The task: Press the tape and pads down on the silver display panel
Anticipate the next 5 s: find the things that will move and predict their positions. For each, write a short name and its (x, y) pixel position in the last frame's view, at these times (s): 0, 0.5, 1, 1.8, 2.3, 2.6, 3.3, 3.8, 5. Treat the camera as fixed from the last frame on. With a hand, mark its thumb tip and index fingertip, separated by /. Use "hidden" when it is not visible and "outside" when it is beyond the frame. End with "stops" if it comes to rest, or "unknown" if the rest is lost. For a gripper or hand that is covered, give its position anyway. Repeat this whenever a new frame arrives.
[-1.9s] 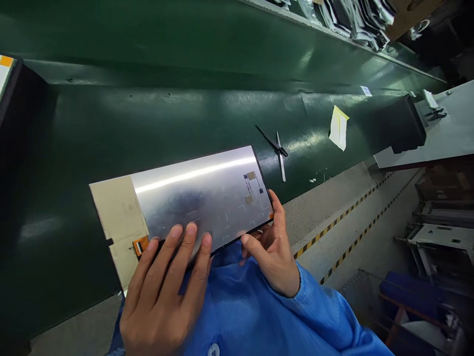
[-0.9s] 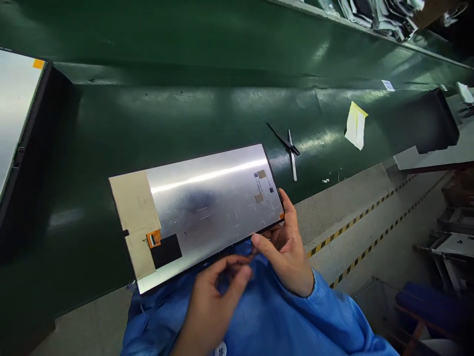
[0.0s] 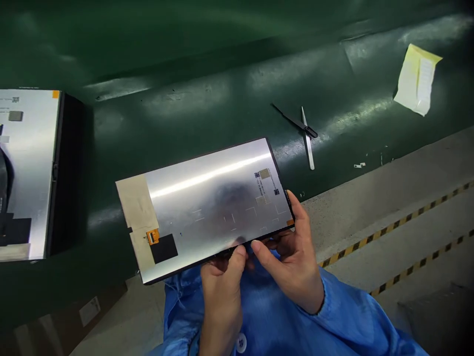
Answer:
silver display panel with orange connector: (207, 208) (210, 206) (209, 207) (200, 210) (199, 213) stops
left hand: (243, 244)/(243, 253) (248, 241)/(243, 244) (253, 239)/(245, 235) (243, 267)/(249, 261) (236, 244)/(245, 227) stops
right hand: (256, 240)/(288, 193) (259, 240)/(286, 194) (263, 240)/(285, 194) (267, 230)/(285, 184) (267, 228)/(288, 186) (269, 227)/(288, 187) (268, 227)/(284, 189) (264, 225)/(285, 189) (278, 223)/(282, 187)

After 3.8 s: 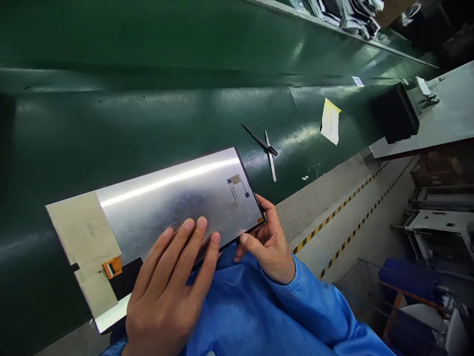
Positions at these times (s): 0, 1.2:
right hand: (237, 233)/(252, 197) (249, 229)/(250, 196)

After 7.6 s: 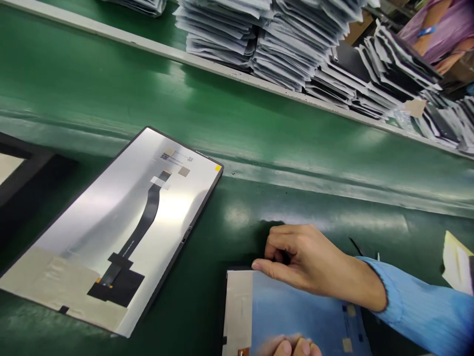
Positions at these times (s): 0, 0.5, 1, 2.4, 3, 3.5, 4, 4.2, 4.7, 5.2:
silver display panel with orange connector: (295, 321) (295, 325) (300, 343) (273, 339) (272, 333) (273, 333) (265, 325) stops
right hand: (258, 267)/(276, 266) (267, 267)/(279, 270) (264, 268)/(272, 270) outside/(340, 340) outside/(333, 327) outside/(345, 333) outside/(340, 326) outside/(339, 325) outside/(340, 327) outside/(342, 336)

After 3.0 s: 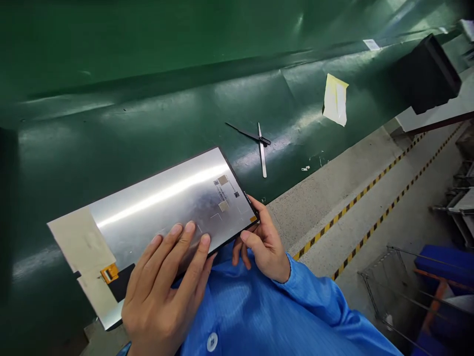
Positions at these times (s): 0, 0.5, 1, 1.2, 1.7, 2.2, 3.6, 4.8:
right hand: (240, 230)/(243, 197) (231, 235)/(245, 195) stops

